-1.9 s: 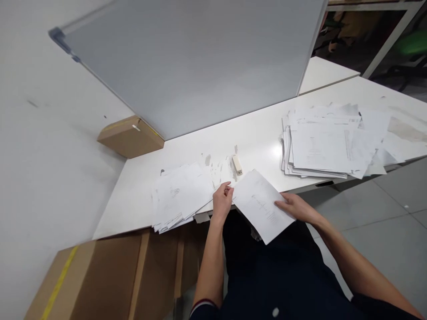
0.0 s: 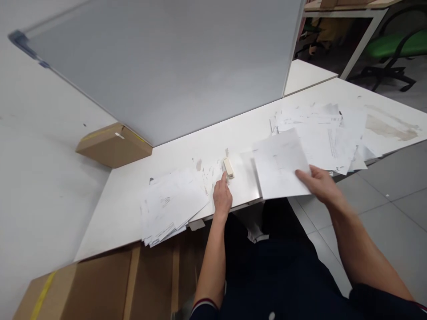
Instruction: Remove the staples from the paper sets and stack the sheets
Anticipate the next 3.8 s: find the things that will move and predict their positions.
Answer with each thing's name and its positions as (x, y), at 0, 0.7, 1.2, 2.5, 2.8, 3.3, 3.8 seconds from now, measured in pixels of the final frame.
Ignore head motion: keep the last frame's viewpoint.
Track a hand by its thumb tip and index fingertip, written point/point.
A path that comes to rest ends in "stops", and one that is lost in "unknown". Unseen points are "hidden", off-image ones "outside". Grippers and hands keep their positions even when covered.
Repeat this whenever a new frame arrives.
white paper set with faint print: (282, 164) (304, 146) stops
white sheet with small round stamp: (176, 199) (176, 199) (172, 198) (235, 210) (235, 211) hidden hidden
paper with dense printed text: hidden hidden hidden (174, 196) (171, 199) (236, 208) (223, 187)
left hand: (226, 185)/(225, 172) (197, 212)/(189, 204) (188, 213)/(187, 207) (168, 212)/(174, 211) (171, 213)/(167, 207) (238, 243)/(238, 228) (203, 196)/(205, 192)
right hand: (295, 172)/(294, 172) (277, 177)/(276, 171) (235, 203)/(231, 202) (245, 203)/(240, 206) (244, 204)/(240, 206) (243, 206)/(240, 201) (240, 191)/(235, 185)

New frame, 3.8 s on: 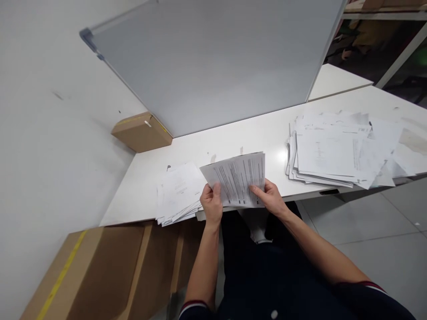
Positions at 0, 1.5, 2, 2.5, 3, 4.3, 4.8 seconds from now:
paper with dense printed text: (237, 180) (245, 187) (266, 203) (267, 197) (268, 196) (326, 151) (326, 151)
white sheet with faint text: (181, 188) (181, 188) (181, 188) (181, 188) (181, 188) (181, 188) (192, 184)
left hand: (218, 185)/(219, 182) (232, 190)/(234, 188) (229, 180)/(230, 178) (235, 180)/(238, 168) (233, 182)/(241, 170) (201, 199)/(195, 194) (205, 201)/(205, 197)
right hand: (253, 186)/(248, 181) (272, 183)/(266, 186) (276, 202)/(273, 205) (277, 198)/(274, 201) (277, 198)/(273, 199) (244, 194)/(240, 195) (242, 189)/(237, 194)

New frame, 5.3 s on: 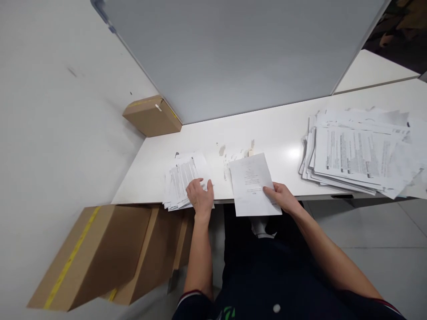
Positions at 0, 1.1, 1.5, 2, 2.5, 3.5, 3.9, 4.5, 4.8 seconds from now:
paper with paragraphs and black logos: (185, 179) (254, 182) (252, 183) (254, 173) (252, 166) (255, 177) (266, 182) (276, 197) (274, 195)
left hand: (210, 183)/(204, 180) (265, 208)/(267, 204) (231, 181)/(227, 176) (227, 172)/(223, 163) (230, 169)/(231, 165) (241, 181)/(244, 177) (232, 173)/(230, 170) (242, 174)/(244, 164) (241, 177)/(250, 165)
right hand: (264, 189)/(259, 188) (262, 189)/(257, 186) (266, 195)/(259, 188) (269, 178)/(262, 168) (266, 173)/(261, 162) (284, 173)/(276, 175) (286, 181)/(288, 187) (282, 199)/(277, 198) (282, 197)/(277, 195)

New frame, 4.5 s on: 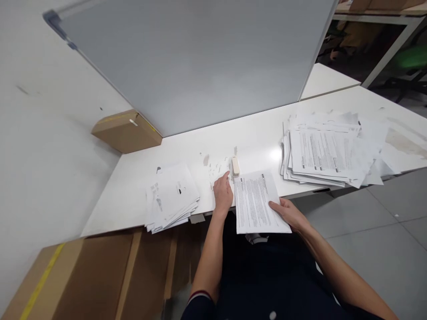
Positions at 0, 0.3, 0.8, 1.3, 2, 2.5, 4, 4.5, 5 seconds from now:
paper with paragraphs and black logos: (260, 202) (259, 200) (266, 193) (314, 158) stops
white sheet with black mark: (175, 191) (175, 191) (175, 191) (175, 191) (175, 187) (190, 189) (240, 205) (256, 217) hidden
printed paper with three black logos: hidden hidden hidden hidden hidden (163, 194) (173, 189) (228, 198) (240, 213)
left hand: (227, 182)/(229, 172) (227, 185)/(234, 172) (227, 186)/(232, 171) (200, 199)/(198, 192) (188, 197)/(188, 194) (187, 207)/(187, 199) (178, 202)/(181, 200) (236, 229)/(241, 225) (221, 213)/(223, 209)
right hand: (268, 202)/(264, 202) (267, 200)/(263, 199) (277, 195)/(274, 192) (341, 151)/(350, 148) (249, 207)/(244, 201) (243, 203)/(237, 204) (252, 208)/(246, 204) (254, 198)/(245, 201) (254, 213)/(247, 208)

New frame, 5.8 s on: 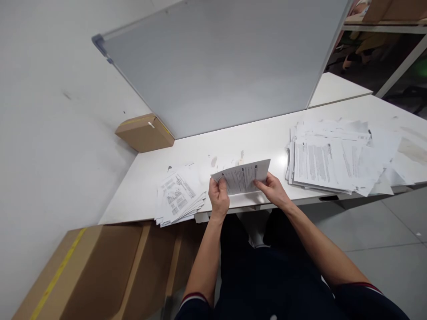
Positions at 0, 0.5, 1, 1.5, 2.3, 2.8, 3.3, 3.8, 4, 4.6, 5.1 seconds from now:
printed paper with three black logos: (241, 177) (244, 180) (243, 186) (262, 203) (264, 202) (277, 191) (321, 164) stops
sheet with tables and oval logo: (177, 196) (177, 196) (177, 196) (177, 196) (177, 196) (177, 196) (177, 196) (177, 193) (180, 186) (222, 198) (236, 206)
left hand: (223, 180)/(224, 173) (226, 187)/(215, 174) (231, 191)/(233, 192) (227, 181)/(228, 178) (233, 182)/(241, 173) (233, 183)/(238, 171) (205, 194)/(203, 188) (194, 195)/(196, 194) (186, 197)/(188, 197) (239, 228)/(242, 225) (202, 199)/(198, 194)
right hand: (256, 182)/(252, 173) (273, 174)/(266, 179) (273, 180)/(265, 184) (272, 199)/(267, 199) (272, 201)/(267, 198) (287, 194)/(285, 191) (350, 159)/(369, 150) (258, 201)/(255, 193) (249, 208)/(246, 202) (240, 201)/(235, 205) (249, 207)/(243, 207)

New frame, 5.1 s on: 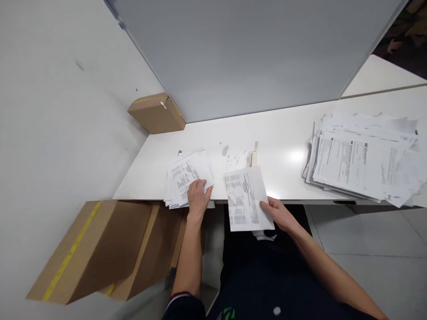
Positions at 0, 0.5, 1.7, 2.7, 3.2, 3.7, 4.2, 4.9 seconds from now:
sheet with tables and oval logo: (188, 176) (190, 174) (246, 179) (252, 166) (253, 183) (267, 186) (278, 205) (275, 195)
left hand: (211, 187)/(207, 181) (198, 182)/(200, 183) (224, 183)/(218, 173) (232, 168)/(231, 165) (245, 185)/(247, 183) (236, 178)/(236, 176) (245, 172)/(246, 164) (245, 176)/(254, 166)
right hand: (260, 201)/(253, 200) (260, 202)/(252, 200) (266, 195)/(257, 187) (270, 174)/(263, 170) (287, 181)/(277, 181) (289, 185)/(286, 189) (285, 207)/(278, 203) (282, 197)/(276, 195)

